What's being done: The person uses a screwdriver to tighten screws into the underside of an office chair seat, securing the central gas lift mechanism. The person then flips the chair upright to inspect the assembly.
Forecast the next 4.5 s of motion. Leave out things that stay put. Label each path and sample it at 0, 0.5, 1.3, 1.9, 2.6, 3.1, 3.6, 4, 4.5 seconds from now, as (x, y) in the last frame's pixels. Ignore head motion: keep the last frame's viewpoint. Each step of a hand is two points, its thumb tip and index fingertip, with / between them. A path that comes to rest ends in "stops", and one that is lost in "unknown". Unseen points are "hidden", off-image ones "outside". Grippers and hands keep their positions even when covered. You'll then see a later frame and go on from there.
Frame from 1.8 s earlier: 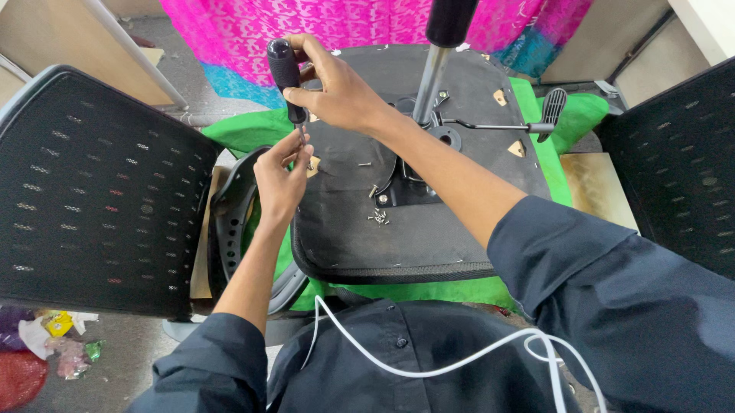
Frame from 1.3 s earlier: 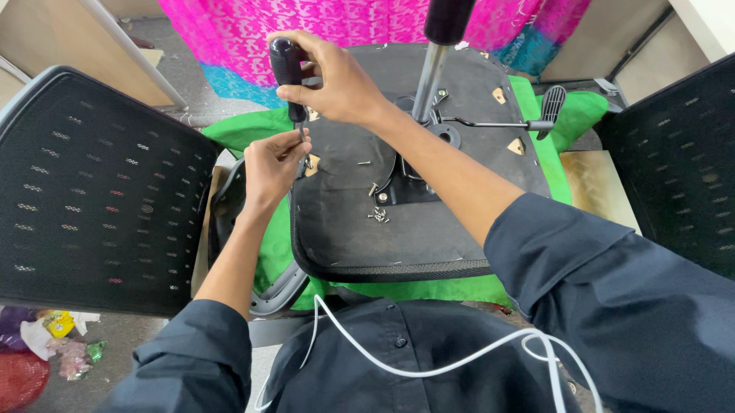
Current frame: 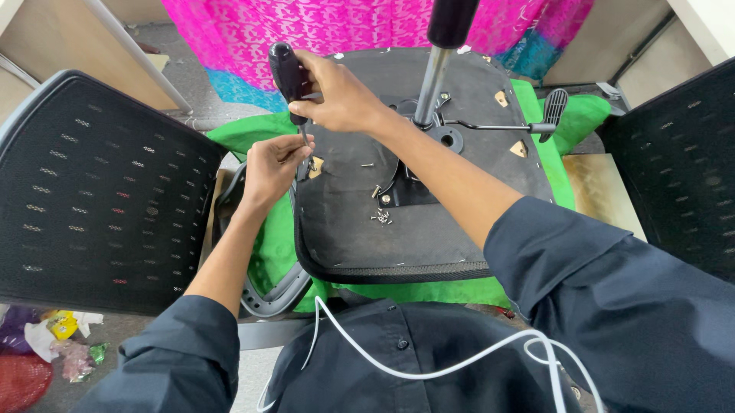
black-handled screwdriver: (293, 96) (293, 96) (300, 95) (302, 98) (298, 97) (304, 95) (348, 74) (370, 85) (385, 95)
left hand: (310, 148)/(310, 138) (309, 149)/(308, 134) (309, 146)/(307, 137) (311, 147)/(308, 138) (313, 146)/(306, 133) (319, 161)/(304, 136) (312, 166)/(295, 145) (315, 165)/(305, 159) (315, 165)/(310, 156)
right hand: (289, 107)/(280, 60) (293, 110)/(285, 69) (289, 108)/(296, 70) (292, 118)/(290, 82) (292, 115)/(290, 85) (299, 112)/(296, 75) (338, 90)/(345, 47) (359, 98)/(367, 59) (370, 112)/(390, 83)

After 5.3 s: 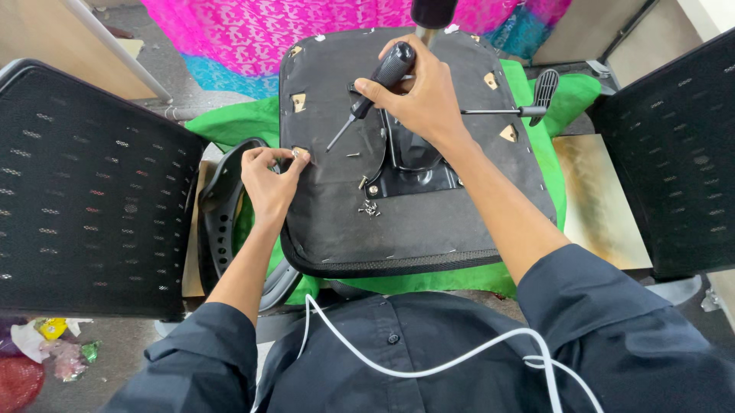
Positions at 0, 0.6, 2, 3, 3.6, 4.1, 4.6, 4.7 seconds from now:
long metal bolt: (295, 154) (296, 154) (293, 154) (295, 158) (301, 158) (297, 144) (338, 164) (337, 165)
left hand: (304, 158)/(291, 157) (307, 162)/(295, 149) (303, 155)/(293, 156) (294, 160)/(303, 152) (289, 157)/(304, 151) (295, 135)/(295, 133) (336, 154)/(337, 148) (333, 156)/(334, 148)

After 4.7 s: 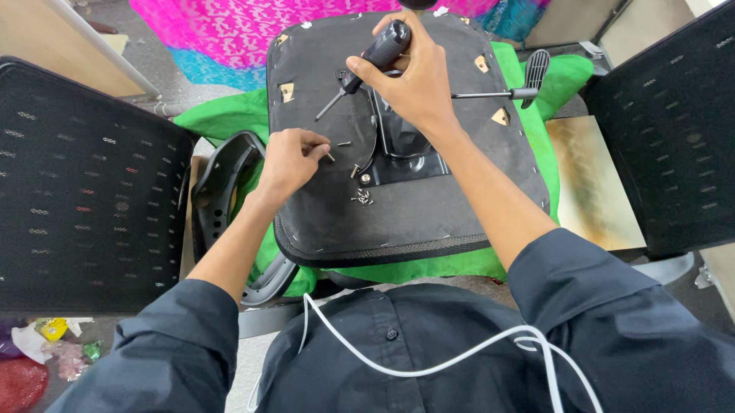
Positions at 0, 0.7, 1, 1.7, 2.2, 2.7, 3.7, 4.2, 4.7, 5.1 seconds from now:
black-handled screwdriver: (367, 64) (366, 65) (385, 77) (368, 109) (372, 121) (365, 128) (424, 114) (421, 110) (424, 118) (404, 116)
left hand: (324, 147)/(325, 139) (350, 171)/(348, 164) (352, 172)/(348, 161) (346, 169)/(347, 160) (350, 173)/(350, 165) (355, 174)/(354, 167) (377, 160)/(378, 150) (379, 158)/(383, 149) (398, 171)/(393, 140) (391, 158)/(389, 139)
right hand: (352, 63)/(379, 37) (349, 75)/(368, 20) (370, 79)/(395, 26) (355, 120)/(373, 64) (360, 124)/(361, 99) (368, 81)/(353, 119) (445, 70)/(412, 90) (438, 72)/(408, 94) (434, 79)/(411, 114) (433, 71)/(397, 110)

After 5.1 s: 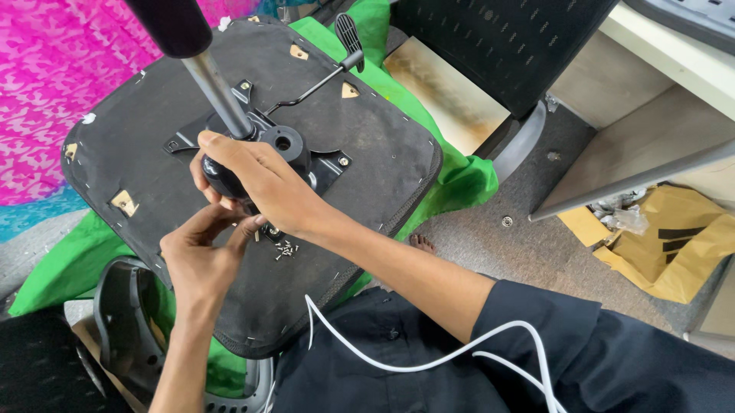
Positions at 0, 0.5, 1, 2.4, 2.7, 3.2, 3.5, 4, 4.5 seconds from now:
black-handled screwdriver: (230, 184) (221, 184) (218, 192) (205, 191) (206, 200) (204, 198) (209, 200) (207, 205) (199, 210)
left hand: (254, 222)/(240, 204) (253, 212)/(237, 210) (261, 215)/(243, 210) (251, 211)/(223, 210) (244, 219)/(226, 203) (239, 223)/(217, 204) (249, 225)/(218, 225) (246, 227)/(221, 224) (240, 225)/(215, 214)
right hand: (213, 138)/(211, 192) (208, 143)/(191, 185) (191, 166)/(184, 176) (197, 220)/(156, 163) (212, 214)/(148, 179) (215, 214)/(152, 169) (204, 238)/(165, 187) (210, 241)/(182, 187) (208, 241)/(172, 195)

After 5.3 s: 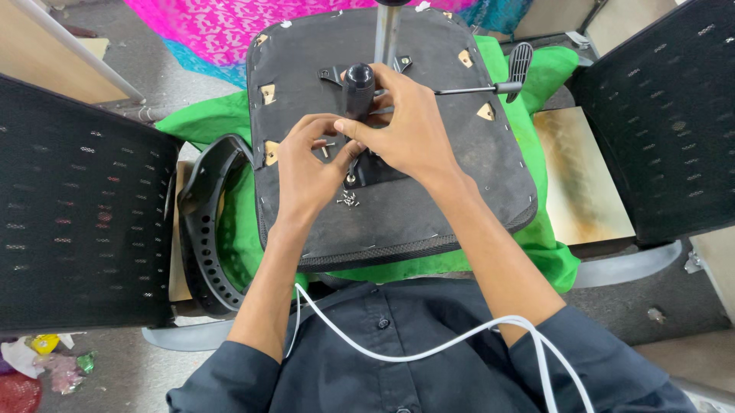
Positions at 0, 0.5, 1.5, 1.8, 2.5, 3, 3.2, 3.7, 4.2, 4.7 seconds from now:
right hand: (341, 127)/(347, 76) (339, 126)/(353, 87) (341, 126)/(350, 77) (339, 121)/(349, 75) (337, 121)/(355, 74) (352, 131)/(351, 81) (339, 129)/(341, 74) (352, 119)/(353, 66) (341, 117)/(350, 62) (339, 112)/(347, 58)

